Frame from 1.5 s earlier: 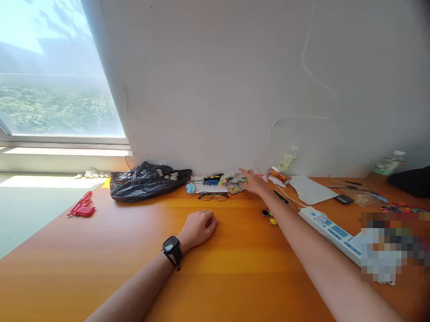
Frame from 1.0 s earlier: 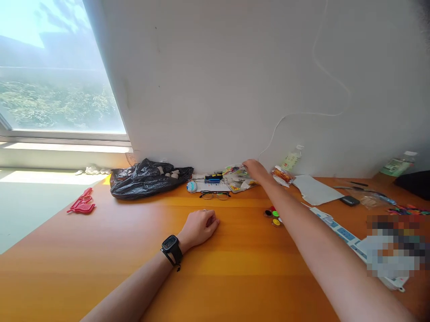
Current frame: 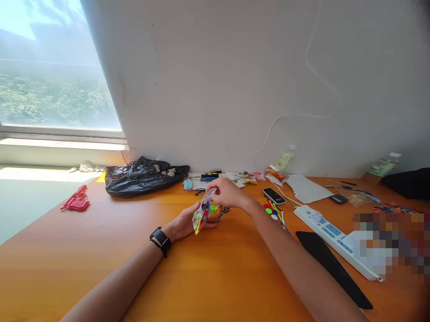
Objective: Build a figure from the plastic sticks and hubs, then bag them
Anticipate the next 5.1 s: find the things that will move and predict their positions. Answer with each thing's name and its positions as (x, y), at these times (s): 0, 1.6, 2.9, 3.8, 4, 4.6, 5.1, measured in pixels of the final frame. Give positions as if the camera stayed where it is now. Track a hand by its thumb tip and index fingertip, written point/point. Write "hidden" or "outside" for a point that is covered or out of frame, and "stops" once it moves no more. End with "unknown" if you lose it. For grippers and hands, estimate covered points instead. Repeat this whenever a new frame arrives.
clear bag of colorful plastic parts: (207, 211) hidden (200, 196) stops
clear phone case: hidden hidden (236, 183) (235, 174) (237, 178) (236, 170) (242, 168)
right hand: (215, 195)/(210, 198) (229, 193)/(220, 192) (255, 176)/(252, 175) (240, 177)/(238, 179) (238, 181)/(236, 182) (240, 171)/(238, 171) (242, 169)/(242, 170)

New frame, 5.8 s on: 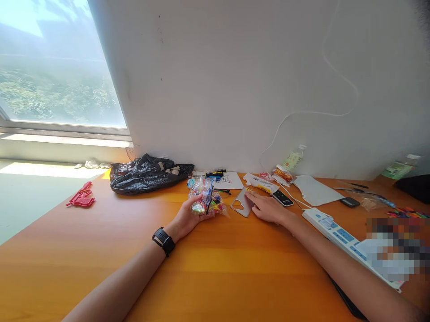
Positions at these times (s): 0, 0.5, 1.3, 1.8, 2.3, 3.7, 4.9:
clear phone case: (242, 203) (240, 200) (240, 200) (245, 185) (250, 169) (247, 179) hidden
small white packet: (260, 182) (254, 181) (237, 177) (238, 178) (238, 178) (238, 178) hidden
left hand: (202, 196)/(210, 194) (202, 196)/(210, 194) (202, 196)/(209, 193) (202, 195)/(210, 192) (203, 195)/(211, 194) (203, 193)/(212, 195) (222, 222)/(220, 227)
right hand: (255, 206)/(245, 192) (260, 192)/(259, 187) (254, 181)/(245, 179) unknown

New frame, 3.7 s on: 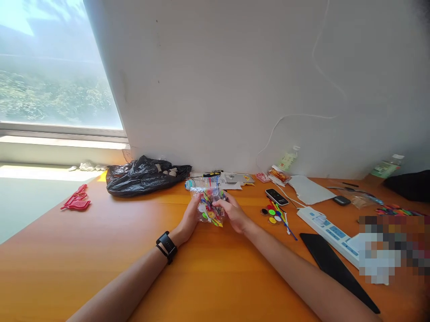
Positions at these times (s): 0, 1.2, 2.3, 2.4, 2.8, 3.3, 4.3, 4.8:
clear bag of colorful plastic parts: (210, 202) hidden (253, 183) stops
empty clear plastic bag: hidden (226, 175) (209, 232) (216, 248) (224, 232) (222, 234) (214, 244) (188, 231)
left hand: (201, 193)/(210, 195) (221, 222)/(218, 227) (205, 199)/(210, 209) (214, 223)/(212, 216) (214, 224)/(209, 211) (228, 249)/(222, 244) (219, 254)/(216, 222) (209, 232)/(214, 211)
right hand: (216, 201)/(213, 195) (228, 173)/(223, 170) (237, 230)/(222, 230) (238, 233)/(225, 234) (228, 237)/(230, 210) (237, 229)/(235, 228) (222, 261)/(218, 232) (222, 271)/(209, 247)

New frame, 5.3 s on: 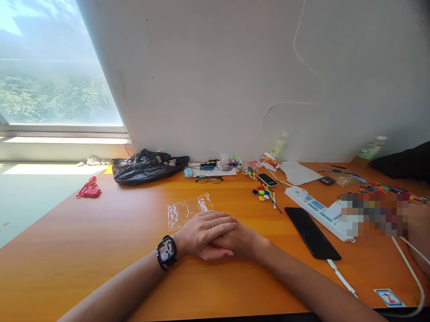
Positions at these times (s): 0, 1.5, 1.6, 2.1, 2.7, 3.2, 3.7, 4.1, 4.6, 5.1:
black round hub: (255, 191) (234, 202) (227, 208) (214, 224) (214, 223) (205, 220) stops
red round hub: (260, 188) hidden (228, 203) (216, 216) stops
green round hub: (261, 192) hidden hidden (221, 219) (221, 213) (222, 215) (235, 209) (236, 209) (233, 211) (232, 215)
yellow round hub: (261, 198) (239, 210) (233, 214) (224, 226) (229, 214) hidden hidden hidden hidden hidden
white round hub: (267, 197) hidden hidden (230, 220) (237, 214) hidden hidden hidden hidden hidden
black plastic stick: hidden (235, 189) (225, 193) (216, 210) (219, 200) (222, 203) (225, 206) (224, 210) stops
bunch of colored plastic sticks: (271, 198) (238, 195) (229, 199) (222, 213) (228, 205) (234, 207) (241, 209) (241, 210) (242, 209) (245, 208)
left hand: (231, 257)/(242, 228) (211, 216)/(215, 206) (211, 217)/(216, 207) (208, 214)/(216, 204) (216, 228)/(220, 224) (215, 221)/(220, 219) (214, 220)/(217, 218) (214, 221)/(217, 218) (214, 222)/(214, 219) (215, 223)/(215, 224)
right hand: (210, 247)/(198, 241) (233, 203)/(233, 196) (225, 211)/(224, 200) (221, 233)/(214, 207) (226, 218)/(222, 202) (222, 221)/(214, 213) (232, 209)/(231, 211) (230, 207)/(230, 210) (233, 202)/(227, 203) (231, 205)/(227, 205)

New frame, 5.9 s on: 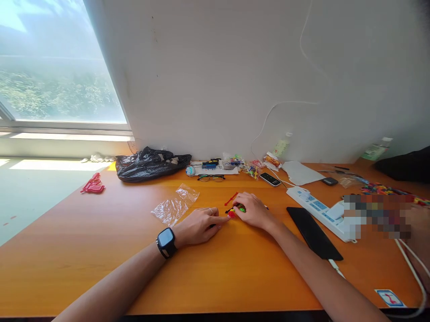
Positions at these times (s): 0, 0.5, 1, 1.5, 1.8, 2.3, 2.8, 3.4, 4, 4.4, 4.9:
black round hub: (211, 219) (213, 219) (216, 216) (216, 212) (215, 211) stops
black plastic stick: (230, 209) (233, 197) (231, 199) (230, 196) (231, 197) (220, 197) (216, 210) stops
left hand: (221, 226)/(230, 225) (212, 224)/(213, 221) (221, 224)/(220, 218) (220, 219)/(220, 211) (220, 219)/(220, 211) (220, 216)/(220, 208) (221, 216)/(219, 211) (219, 213)/(220, 210) (220, 212)/(222, 210) (218, 213)/(221, 210) (220, 215)/(221, 204)
right hand: (236, 206)/(235, 209) (238, 197)/(237, 200) (236, 198)/(233, 201) (231, 200)/(230, 199) (232, 196)/(231, 198) (224, 208)/(224, 203) (221, 210)/(221, 213) (224, 212)/(221, 215) stops

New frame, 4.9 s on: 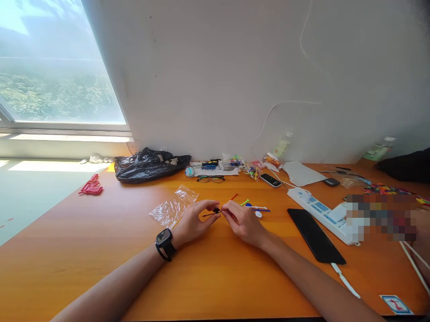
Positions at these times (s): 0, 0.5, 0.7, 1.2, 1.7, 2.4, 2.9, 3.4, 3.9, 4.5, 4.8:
black round hub: (216, 210) (218, 212) (216, 210) (212, 203) (212, 200) (213, 200) (210, 200) (210, 218) stops
black plastic stick: (215, 213) (219, 215) (218, 211) (214, 202) (214, 200) (213, 200) (212, 200) (213, 222) (213, 217) stops
left hand: (219, 217)/(220, 206) (219, 212)/(220, 209) (217, 208)/(216, 209) (213, 203)/(211, 202) (214, 204)/(210, 199) (213, 204)/(213, 198) (202, 191)/(209, 198) (218, 219)/(214, 215) (209, 208)/(214, 210) (205, 201)/(211, 205) (206, 200)/(210, 204)
right hand: (225, 212)/(221, 215) (228, 207)/(222, 204) (230, 207)/(225, 195) (241, 200)/(239, 222) (237, 199)/(236, 221) (233, 197)/(232, 212) (237, 193)/(235, 204) (228, 211)/(229, 215) (228, 211)/(229, 215) (226, 209)/(226, 224) (230, 202)/(230, 217)

